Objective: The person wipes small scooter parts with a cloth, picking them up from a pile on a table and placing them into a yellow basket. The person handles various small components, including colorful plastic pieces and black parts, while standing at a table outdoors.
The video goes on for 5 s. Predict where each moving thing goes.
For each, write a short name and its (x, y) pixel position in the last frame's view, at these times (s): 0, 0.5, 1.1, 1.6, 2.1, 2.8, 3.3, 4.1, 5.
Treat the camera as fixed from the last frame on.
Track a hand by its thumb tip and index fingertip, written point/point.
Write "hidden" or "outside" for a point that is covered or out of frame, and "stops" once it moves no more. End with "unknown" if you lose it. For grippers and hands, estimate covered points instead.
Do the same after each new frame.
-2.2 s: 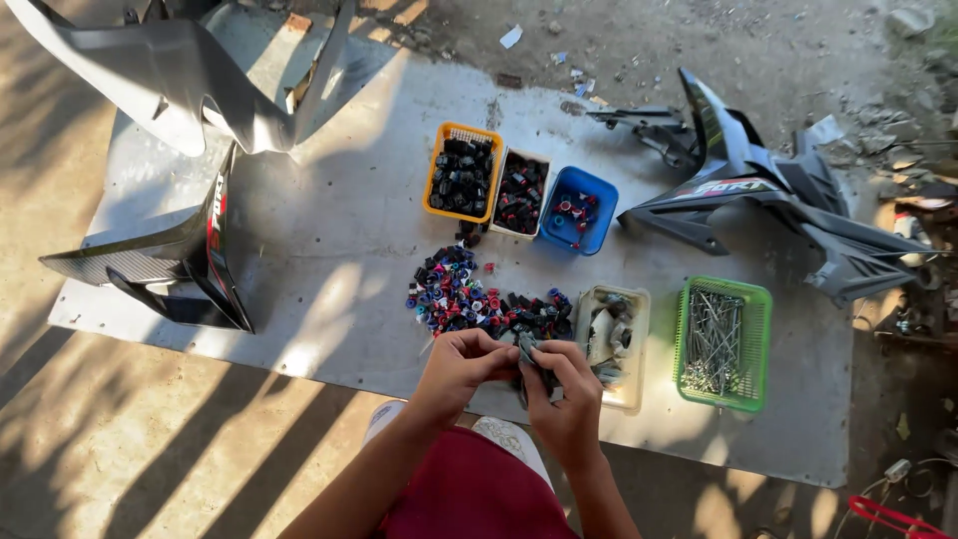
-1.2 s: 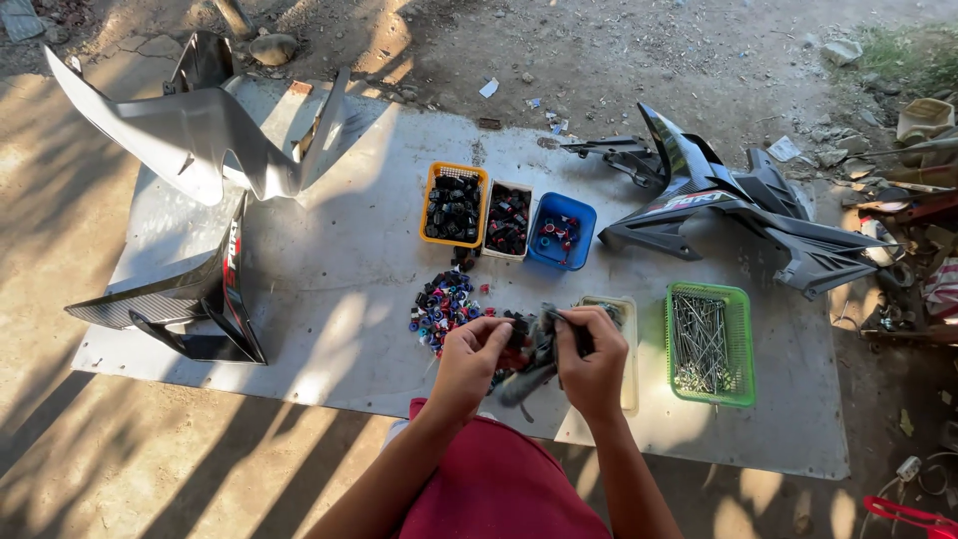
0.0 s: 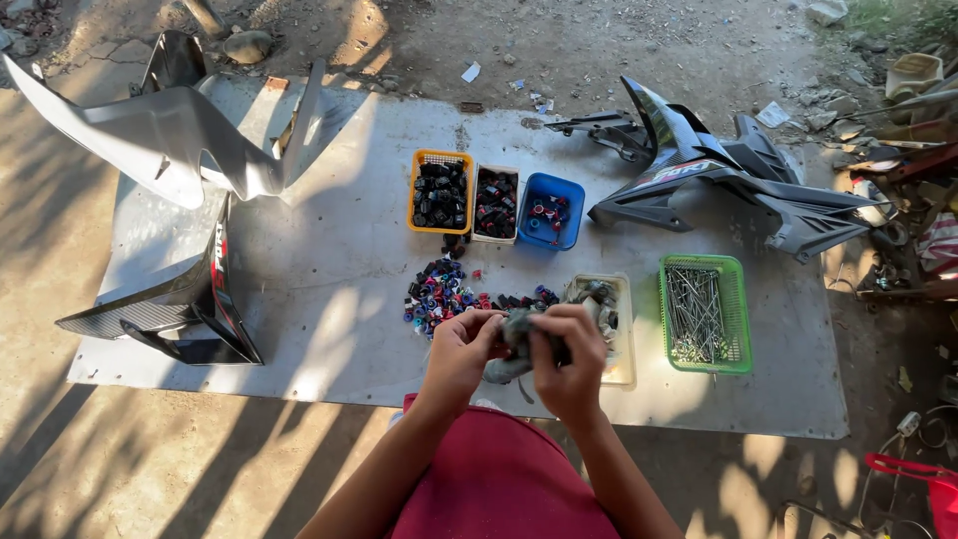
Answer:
grey-blue cloth: (524, 344) (534, 337) (548, 329) (532, 344) (517, 345) (499, 316) (499, 330) (478, 329) (504, 344)
small black switch: (503, 322) (511, 314) (518, 316) (514, 326) (491, 300) (455, 246) (463, 231) hidden hidden
small black plastic part: hidden hidden hidden hidden hidden (421, 257) (421, 257) (400, 274) (489, 327)
left hand: (501, 320)/(513, 319) (501, 320)/(507, 310) (520, 324)/(529, 316) (519, 341)/(522, 317) (493, 314)/(498, 301) (465, 242)/(459, 241) (477, 228)/(467, 228) (409, 286)/(401, 286) (480, 327)/(505, 336)
right hand: (534, 329)/(537, 320) (562, 318)/(563, 310) (582, 302)/(585, 290) (533, 329)/(529, 319) (531, 326)/(529, 309) (533, 301)/(528, 289) (519, 318)/(515, 311) (493, 323)/(490, 309) (499, 339)/(493, 323)

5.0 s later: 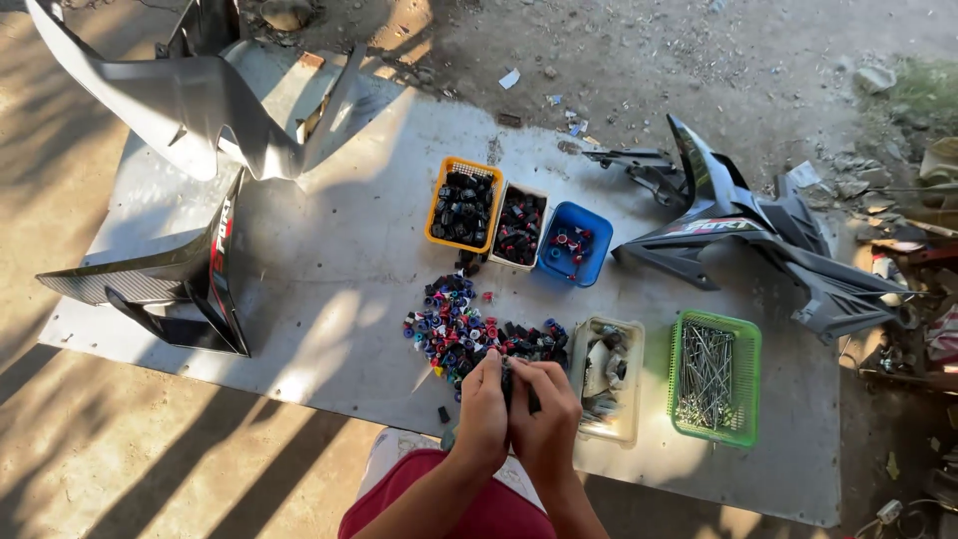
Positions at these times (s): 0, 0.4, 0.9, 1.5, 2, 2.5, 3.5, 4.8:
grey-blue cloth: (516, 386) (550, 381) (550, 368) (563, 402) (542, 429) (547, 415) (539, 422) (558, 407)
small black plastic part: (504, 368) (542, 367) (552, 367) (569, 420) (525, 390) (522, 393) (515, 400) (484, 378)
left hand: (488, 354)/(514, 368) (526, 343)/(549, 362) (526, 320)/(556, 334) (540, 367)/(565, 339) (491, 315)/(528, 362) (541, 350)/(548, 356) (488, 337)/(520, 360) (458, 295)/(471, 348)
right hand: (511, 379)/(508, 360) (563, 367)/(565, 355) (576, 357)/(576, 357) (566, 366)/(570, 360) (550, 396)/(553, 390) (559, 371)/(560, 367) (562, 385)/(564, 375) (572, 391)/(569, 382)

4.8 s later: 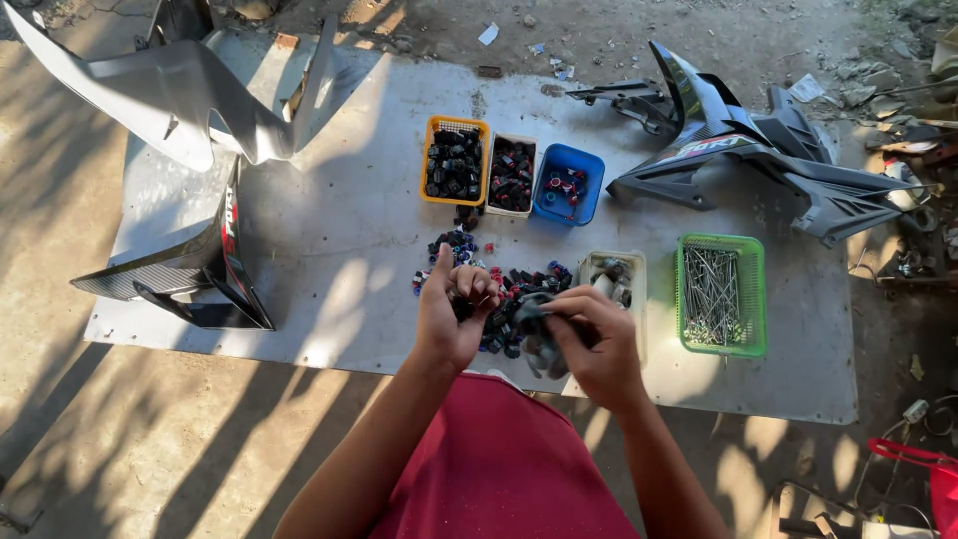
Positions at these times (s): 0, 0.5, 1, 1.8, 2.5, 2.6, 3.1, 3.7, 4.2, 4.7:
grey-blue cloth: (540, 332) (489, 331) (471, 308) (483, 290) (484, 287) (485, 284) (505, 301) (520, 328) (516, 343) (529, 325)
small black plastic part: (464, 305) (465, 285) (414, 217) hidden hidden hidden hidden hidden hidden hidden
small black rectangular switch: hidden hidden hidden (427, 234) (425, 242) (426, 227) (495, 294) (508, 298) (511, 306) (530, 300)
left hand: (440, 246)/(458, 293) (420, 236)/(463, 286) (421, 199)/(421, 227) (429, 239)/(423, 229) (434, 246)/(427, 239) (427, 229)/(423, 225) (490, 293)/(504, 286) (508, 312)/(508, 286) (512, 313)/(511, 297) (522, 307)/(529, 292)
right hand: (552, 317)/(548, 308) (492, 299)/(487, 295) (483, 265)/(469, 268) (495, 278)/(500, 267) (483, 299)/(484, 276) (484, 296)/(490, 283) (510, 286)/(511, 279) (526, 306)/(522, 302) (529, 319)/(526, 312) (547, 296)/(541, 292)

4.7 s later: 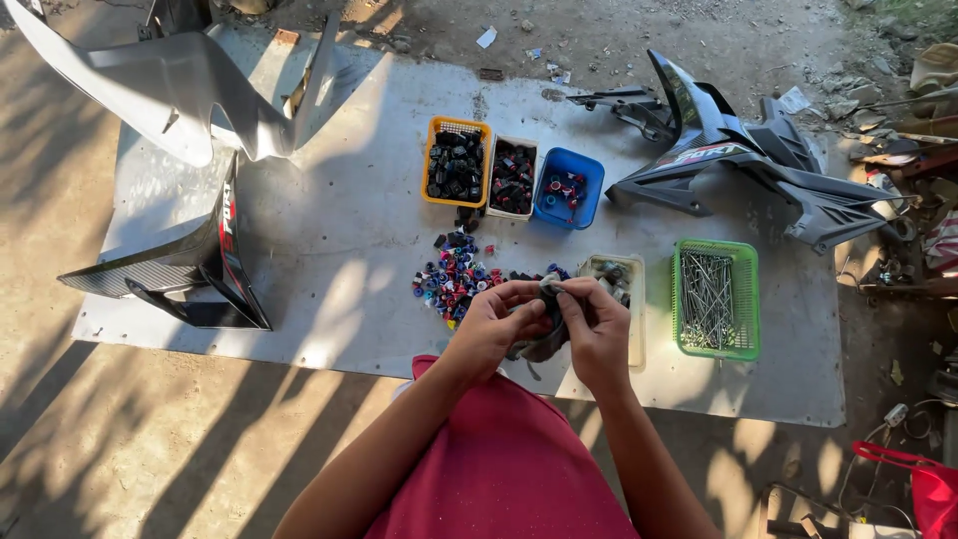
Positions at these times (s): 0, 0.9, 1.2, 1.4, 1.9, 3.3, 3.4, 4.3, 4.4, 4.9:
grey-blue cloth: (545, 323) (507, 326) (540, 316) (535, 300) (540, 302) (552, 333) (551, 325) (530, 299) (528, 298) (508, 263)
small black rectangular switch: (545, 299) (504, 270) (523, 280) (522, 288) (506, 276) hidden hidden (525, 275) (522, 274) (479, 156)
left hand: (537, 306)/(544, 292) (506, 280)/(510, 259) (516, 286)/(517, 269) (517, 288)/(521, 275) (497, 283)/(493, 270) (525, 327)/(551, 261) (526, 331)/(544, 261) (520, 278)/(522, 271) (522, 282)/(520, 276) (489, 156)/(483, 154)
right hand: (563, 296)/(557, 292) (538, 313)/(530, 302) (565, 296)/(575, 273) (539, 297)/(543, 284) (561, 289)/(567, 285) (539, 326)/(540, 308) (535, 326)/(541, 306) (528, 298)/(532, 298) (546, 288)/(548, 284) (523, 267)/(516, 252)

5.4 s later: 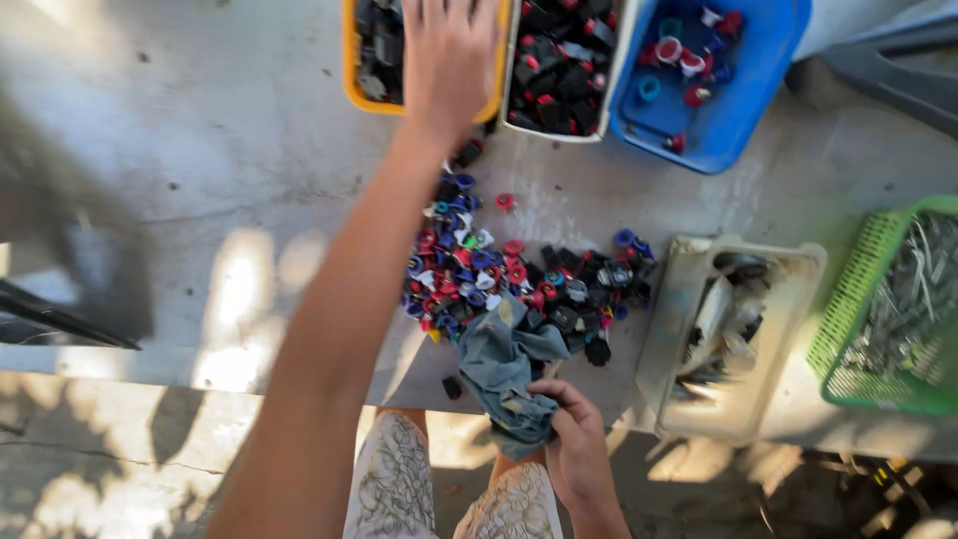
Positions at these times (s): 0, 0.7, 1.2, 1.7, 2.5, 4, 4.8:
grey-blue cloth: (507, 374) (495, 411) (496, 425) (506, 515) outside outside outside
small pink plastic button: hidden (395, 249) (391, 260) outside outside outside outside
right hand: (545, 413)/(531, 392) (528, 431)/(501, 423) (545, 460)/(525, 435) outside outside outside outside

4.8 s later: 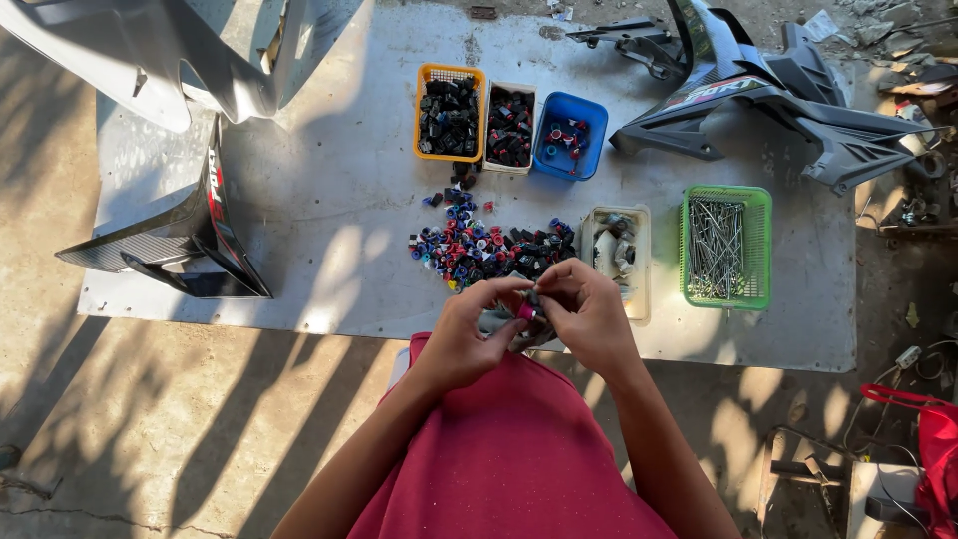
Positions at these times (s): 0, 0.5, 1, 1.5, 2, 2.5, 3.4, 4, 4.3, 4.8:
grey-blue cloth: (524, 319) (540, 277) (539, 306) (534, 291) (541, 298) (543, 282) (562, 274) (539, 252) (522, 291) (510, 299)
small pink plastic button: (525, 311) hidden hidden hidden (526, 279) (552, 215) hidden hidden hidden hidden
small black button switch: hidden hidden hidden hidden hidden hidden (538, 233) (532, 286) (506, 299) (493, 297)
left hand: (523, 325)/(529, 282) (503, 319)/(508, 285) (526, 322)/(539, 306) (514, 311)/(521, 299) (523, 281)/(531, 264) (567, 214)/(560, 218) (545, 239)/(541, 227) (524, 289)/(532, 280) (510, 294)/(521, 290) (501, 296)/(515, 287)
right hand: (544, 298)/(544, 283) (517, 332)/(501, 312) (537, 316)/(535, 308) (522, 327)/(521, 307) (548, 274)/(556, 265) (571, 268)/(560, 267) (603, 281)/(585, 278) (546, 270)/(550, 266) (514, 298)/(520, 292) (510, 303)/(512, 298)

